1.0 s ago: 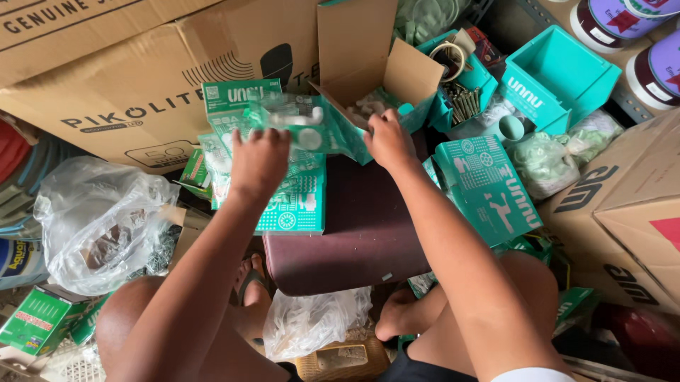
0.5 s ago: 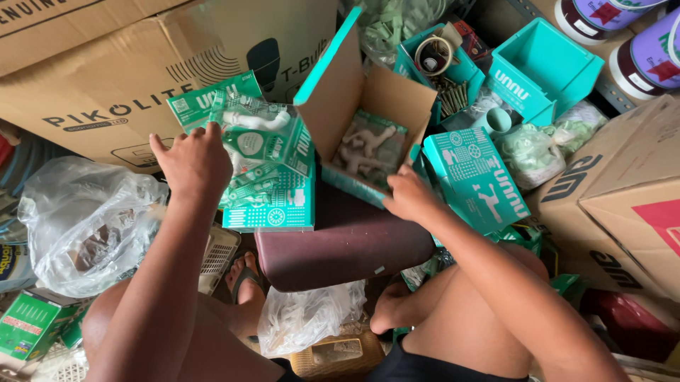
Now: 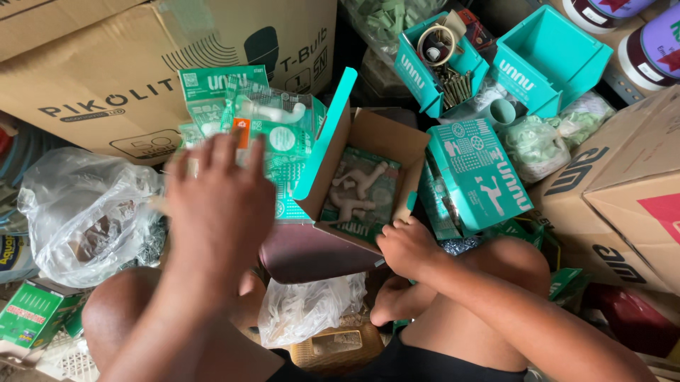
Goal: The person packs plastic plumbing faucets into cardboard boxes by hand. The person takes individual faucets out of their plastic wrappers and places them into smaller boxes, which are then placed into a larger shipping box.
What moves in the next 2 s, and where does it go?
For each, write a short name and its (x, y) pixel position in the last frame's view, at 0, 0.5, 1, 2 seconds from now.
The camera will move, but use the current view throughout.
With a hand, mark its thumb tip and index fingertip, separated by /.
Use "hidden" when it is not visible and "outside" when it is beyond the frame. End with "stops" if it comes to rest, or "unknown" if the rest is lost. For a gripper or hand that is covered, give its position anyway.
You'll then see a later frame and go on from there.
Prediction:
open teal cardboard box: (363, 183) (360, 195) stops
white faucet in green wrapper: (359, 191) (354, 204) (359, 193) (362, 204)
left hand: (253, 181)/(256, 139) (298, 204)/(298, 181) (340, 249)/(324, 191) (342, 247)/(328, 190)
right hand: (392, 245)/(391, 250) (361, 189)/(352, 179) (378, 215)/(384, 220) (367, 196)/(368, 197)

